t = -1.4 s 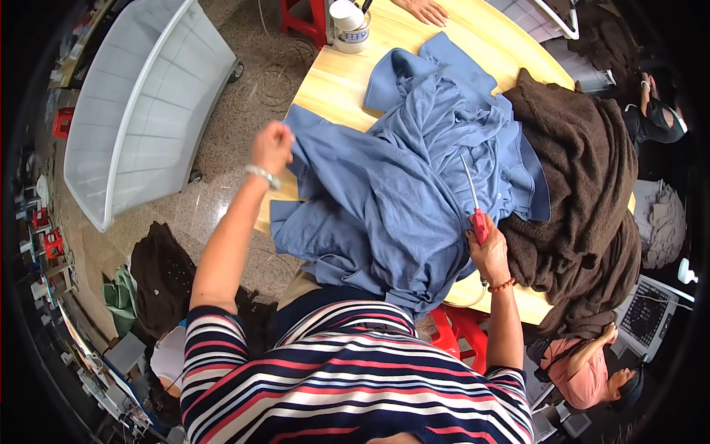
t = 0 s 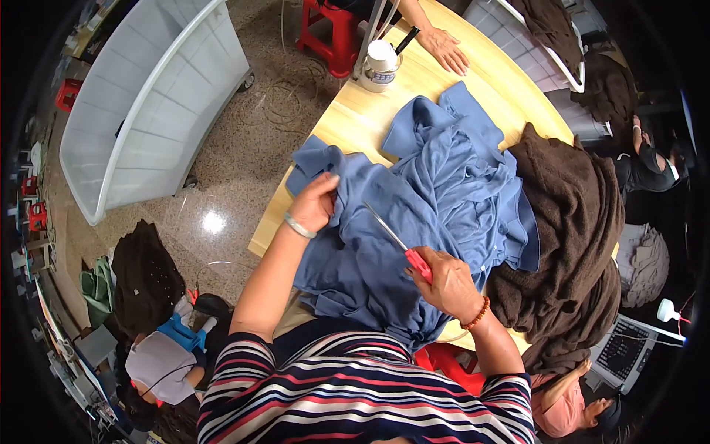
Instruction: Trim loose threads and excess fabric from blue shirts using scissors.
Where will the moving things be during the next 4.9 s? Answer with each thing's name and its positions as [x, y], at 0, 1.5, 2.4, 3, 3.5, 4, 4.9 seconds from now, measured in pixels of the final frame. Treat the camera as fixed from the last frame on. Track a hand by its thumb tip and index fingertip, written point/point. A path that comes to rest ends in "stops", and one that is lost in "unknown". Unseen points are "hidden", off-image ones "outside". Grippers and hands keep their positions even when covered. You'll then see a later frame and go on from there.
red-handled tool with long metal tip: [410, 255] [407, 241] [393, 275] [391, 265] [380, 297] [354, 277] [482, 206]
left hand: [336, 176]/[341, 175] [340, 214]/[338, 207] [318, 203]/[323, 208] [312, 254]/[306, 226] [309, 241]/[310, 240] [298, 227]/[304, 214] [309, 253]/[301, 223]
right hand: [412, 273]/[416, 256] [406, 258]/[415, 246] [402, 291]/[407, 275] [398, 280]/[405, 266] [394, 307]/[399, 293] [379, 289]/[382, 282] [475, 221]/[481, 200]

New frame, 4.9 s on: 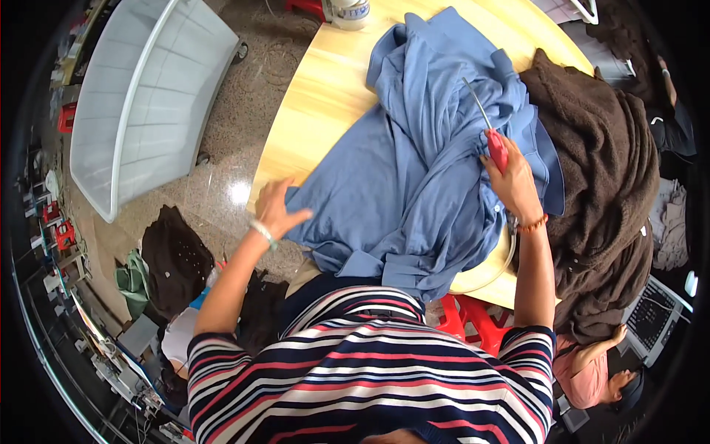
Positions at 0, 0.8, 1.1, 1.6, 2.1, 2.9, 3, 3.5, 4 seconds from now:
red-handled tool with long metal tip: [494, 140] [526, 255] [506, 247] [470, 178] [486, 103] [507, 119] [505, 129] [504, 245] [469, 319]
pile of blue shirts: [422, 166] [439, 168] [439, 168] [434, 141] [442, 101] [438, 67] [436, 66] [430, 64] [430, 64]
left hand: [309, 205]/[298, 174] [367, 296]/[377, 281] [366, 188]/[347, 145] [409, 149]/[383, 106] [440, 59]/[427, 39] [445, 114]/[445, 77] unknown
right hand: [487, 158]/[492, 134] [510, 255]/[519, 244] [490, 245]/[500, 235] [457, 184]/[468, 164] [469, 106]/[473, 88] [499, 127]/[506, 114] [498, 139]/[506, 124] [492, 249]/[501, 242] [461, 316]/[469, 313]

